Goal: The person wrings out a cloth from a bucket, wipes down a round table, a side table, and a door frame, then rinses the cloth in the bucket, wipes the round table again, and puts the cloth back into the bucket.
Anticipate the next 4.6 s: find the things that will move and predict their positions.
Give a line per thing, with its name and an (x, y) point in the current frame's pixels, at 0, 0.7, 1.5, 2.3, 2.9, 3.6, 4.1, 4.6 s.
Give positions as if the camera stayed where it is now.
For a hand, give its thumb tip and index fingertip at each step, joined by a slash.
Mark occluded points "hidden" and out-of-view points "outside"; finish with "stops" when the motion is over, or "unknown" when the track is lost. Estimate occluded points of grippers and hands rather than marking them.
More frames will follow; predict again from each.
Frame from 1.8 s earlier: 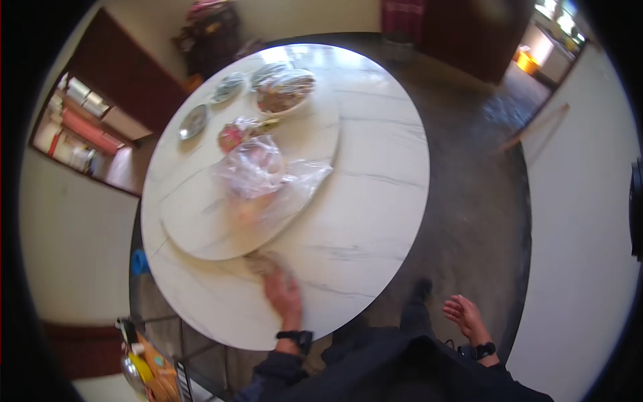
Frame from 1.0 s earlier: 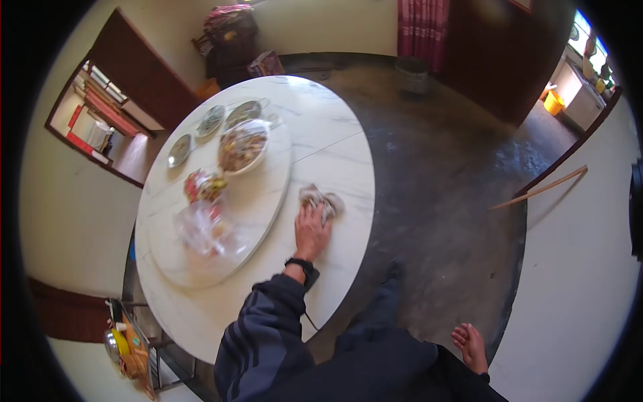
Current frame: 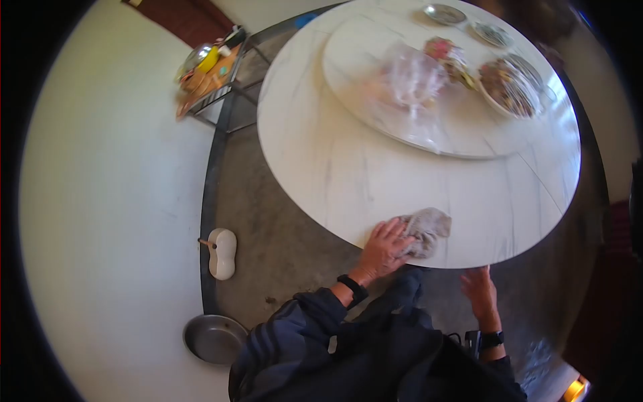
grey cloth: (422, 231) (273, 115) (226, 235) (194, 165) (182, 143) (168, 108) (183, 106) (182, 88)
left hand: (408, 257)/(412, 237) (275, 131)/(269, 123) (225, 232)/(226, 236) (188, 162)/(192, 168) (179, 139)/(182, 144) (167, 110)/(167, 110) (180, 112)/(182, 109) (183, 89)/(181, 88)
right hand: (488, 268)/(474, 264) (462, 262)/(447, 260) (219, 130)/(224, 137) (191, 101)/(194, 107) (180, 101)/(183, 105) (187, 108)/(190, 109) stops

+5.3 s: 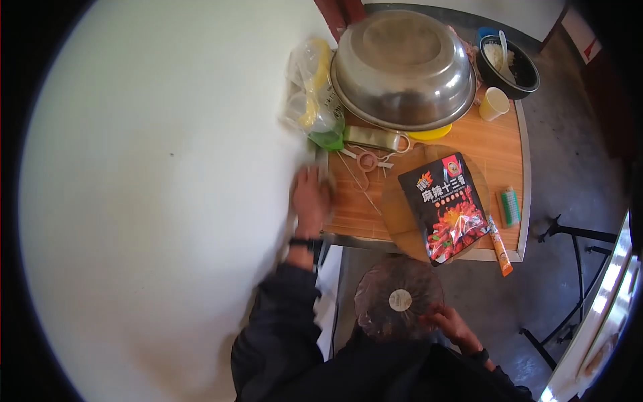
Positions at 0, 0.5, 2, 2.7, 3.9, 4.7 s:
grey cloth: (314, 176) (326, 253) (381, 303) (350, 294) (328, 190) (326, 190)
pink translucent plate: (400, 299) (402, 302) (456, 317) (532, 178) (511, 148) (511, 148)
left hand: (324, 185)/(317, 169) (326, 259)/(323, 243) (381, 301)/(381, 289) (343, 286)/(344, 279) (334, 204)/(324, 188) (341, 204)/(329, 191)
right hand: (431, 317)/(425, 316) (434, 318)/(430, 315) (487, 337)/(479, 331) (558, 203)/(549, 207) (530, 186)/(530, 187) (292, 111)/(324, 107)

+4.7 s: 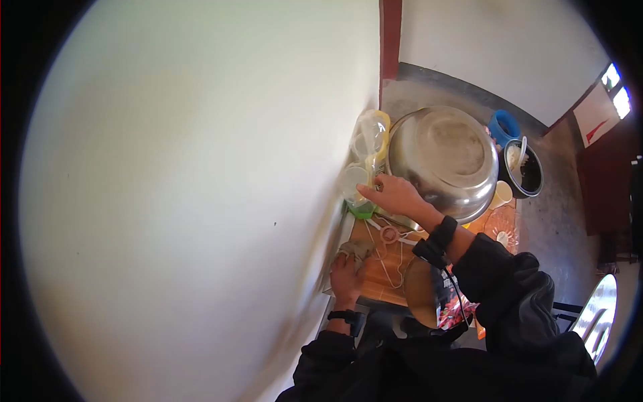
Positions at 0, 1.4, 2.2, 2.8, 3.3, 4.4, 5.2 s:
grey cloth: (352, 253) (373, 135) (384, 112) (368, 151) (384, 118) (348, 242) (345, 333)
bag of plastic cups: (365, 163) (519, 233) (524, 262) (523, 267) (530, 283) (529, 238) (379, 238)
left hand: (363, 268)/(353, 255) (376, 147)/(368, 137) (390, 126)/(388, 114) (379, 162)/(378, 154) (388, 137)/(389, 125) (356, 259)/(356, 247) (336, 330)/(322, 310)
right hand: (359, 189)/(379, 187) (555, 287)/(559, 272) (529, 288)/(529, 283) (532, 290)/(532, 284) (525, 301)/(525, 297) (559, 291)/(559, 278) (436, 287)/(424, 275)

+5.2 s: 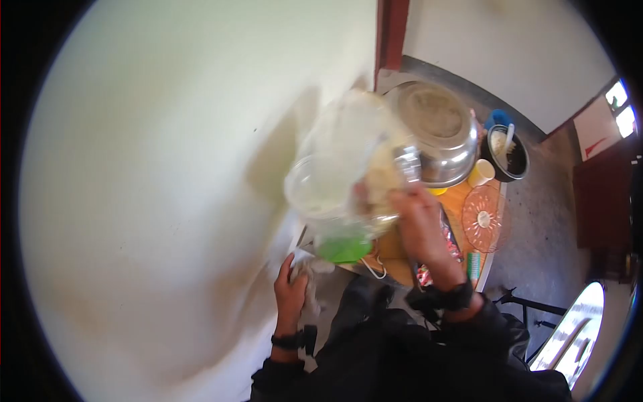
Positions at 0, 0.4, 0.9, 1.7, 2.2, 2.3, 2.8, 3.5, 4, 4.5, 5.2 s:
grey cloth: (313, 279) (338, 271) (344, 236) (313, 241) (341, 240) (342, 236) (323, 280) (334, 276) (342, 258) (332, 243) (339, 231)
pink translucent plate: (483, 218) (483, 218) (483, 218) (483, 218) (483, 218) (483, 218) (483, 218) (483, 218) (482, 219) (487, 223) (516, 242)
bag of plastic cups: (350, 176) (320, 188) (339, 160) (341, 144) stops
round wooden cutting board: (402, 251) (402, 251) (402, 251) (402, 251) (416, 241) stops
black seasoning packet: (438, 256) (438, 256) (438, 256) (438, 256) (428, 243) stops
long orange stick packet: hidden (459, 289) (459, 289) (459, 289) (459, 289) (459, 289) (453, 268) stops
left hand: (305, 274)/(294, 253) (339, 240)/(330, 229) (342, 209)/(339, 203) (312, 240)/(306, 229) (339, 234)/(335, 222) (338, 226)/(333, 214) (311, 270)/(305, 258) (326, 260)/(322, 253) (337, 245)/(331, 235) (347, 245)/(340, 232) (346, 233)/(344, 218)
right hand: (392, 199)/(381, 189) (339, 196)/(330, 188) (339, 174)/(345, 174) (381, 304)/(371, 295) (404, 303)/(402, 299) (427, 302)/(430, 296) (458, 295)/(463, 291) (488, 265)/(493, 262) (497, 244)/(492, 249) (497, 250)/(495, 252) (524, 278)/(521, 278)

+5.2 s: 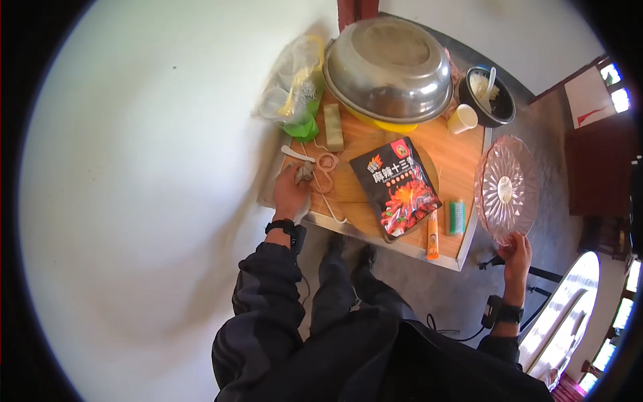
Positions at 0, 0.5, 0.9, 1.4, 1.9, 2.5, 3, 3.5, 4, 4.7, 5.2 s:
grey cloth: (297, 179) (296, 271) (263, 311) (282, 284) (299, 249) (302, 248) (413, 296) (519, 234) (524, 220) (533, 193) (440, 129)
pink translucent plate: (505, 190) (405, 182) (272, 238) (290, 214) (299, 186) (303, 175) stops
black seasoning packet: (396, 187) (396, 187) (396, 187) (399, 185) (409, 183) stops
green scrub brush: (455, 217) (455, 217) (455, 217) (455, 217) (455, 217) (455, 217) (455, 217) (455, 217) (455, 219) (438, 228) (438, 228)
left hand: (304, 181)/(302, 165) (284, 255)/(292, 241) (252, 291)/(263, 276) (275, 258)/(285, 251) (289, 224)/(299, 219) (291, 225)/(297, 229) (411, 280)/(412, 271) (522, 253)/(517, 230) (463, 224)/(462, 206) (537, 198)/(527, 182) (461, 144)/(451, 135)
right hand: (517, 233)/(513, 233) (458, 242)/(453, 243) (325, 261)/(331, 263) (344, 222)/(343, 216) (366, 222)/(366, 218) (412, 253)/(405, 252) (464, 263)/(457, 258) (522, 252)/(509, 241) (527, 220)/(520, 216) (540, 194)/(527, 198) (538, 142)/(531, 144)

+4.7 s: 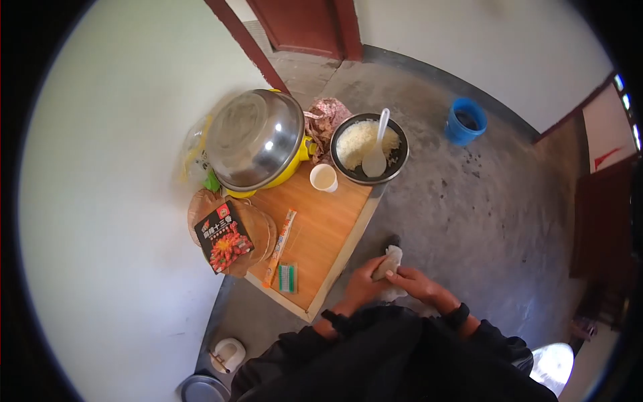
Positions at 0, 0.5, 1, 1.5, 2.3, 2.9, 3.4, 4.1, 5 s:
grey cloth: (390, 271) (299, 188) (319, 218) (444, 186) (283, 100) (242, 115) (249, 111) (257, 105) (257, 106)
left hand: (392, 279)/(386, 256) (323, 203)/(310, 194) (332, 230)/(316, 226) (446, 189)/(438, 193) (301, 94)/(288, 99) (247, 108)/(239, 114) (255, 110)/(247, 119) (265, 102)/(264, 110) (265, 104)/(262, 112)
right hand: (390, 276)/(386, 274) (444, 202)/(440, 203) (471, 116)/(468, 121) (421, 69)/(420, 76) (349, 14)/(352, 19) (315, 23)/(319, 27) (287, 33)/(292, 36) (274, 35)/(278, 38) (268, 34)/(272, 37)

